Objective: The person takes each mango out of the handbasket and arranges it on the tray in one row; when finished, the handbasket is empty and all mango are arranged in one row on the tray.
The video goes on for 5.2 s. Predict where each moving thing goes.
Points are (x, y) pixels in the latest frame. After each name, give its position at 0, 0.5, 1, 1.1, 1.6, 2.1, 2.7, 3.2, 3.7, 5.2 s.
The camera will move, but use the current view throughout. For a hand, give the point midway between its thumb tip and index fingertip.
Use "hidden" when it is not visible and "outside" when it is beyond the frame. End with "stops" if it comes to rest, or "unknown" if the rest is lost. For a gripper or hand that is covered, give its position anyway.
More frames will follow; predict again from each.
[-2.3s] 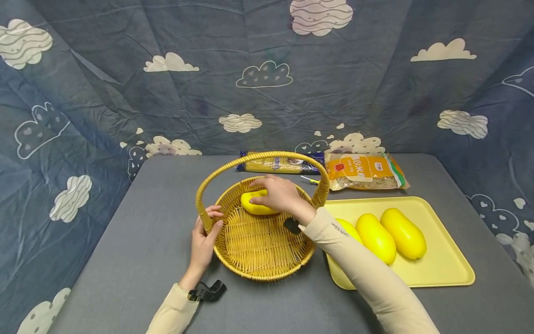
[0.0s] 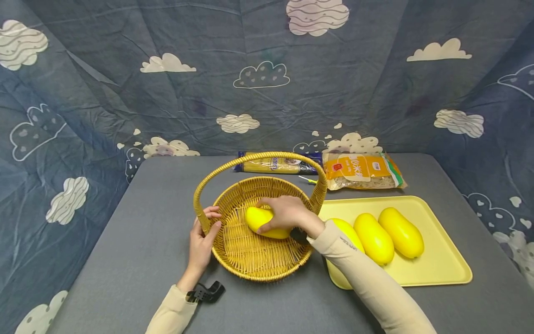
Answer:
yellow mango: (267, 222) (264, 218) (260, 209) (261, 209) (272, 214) (321, 204) (398, 190) (425, 196) (427, 206) (426, 224)
right hand: (265, 218) (264, 213) (261, 205) (262, 205) (277, 215) (333, 202) (411, 183) (432, 190) (433, 200) (435, 213)

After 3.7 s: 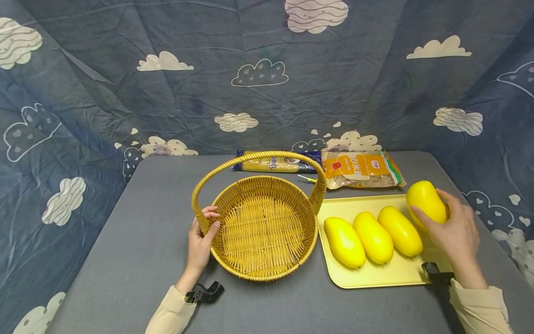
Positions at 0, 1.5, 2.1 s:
yellow mango: (426, 205) (425, 222) (426, 223)
right hand: (433, 199) (434, 212) (437, 212)

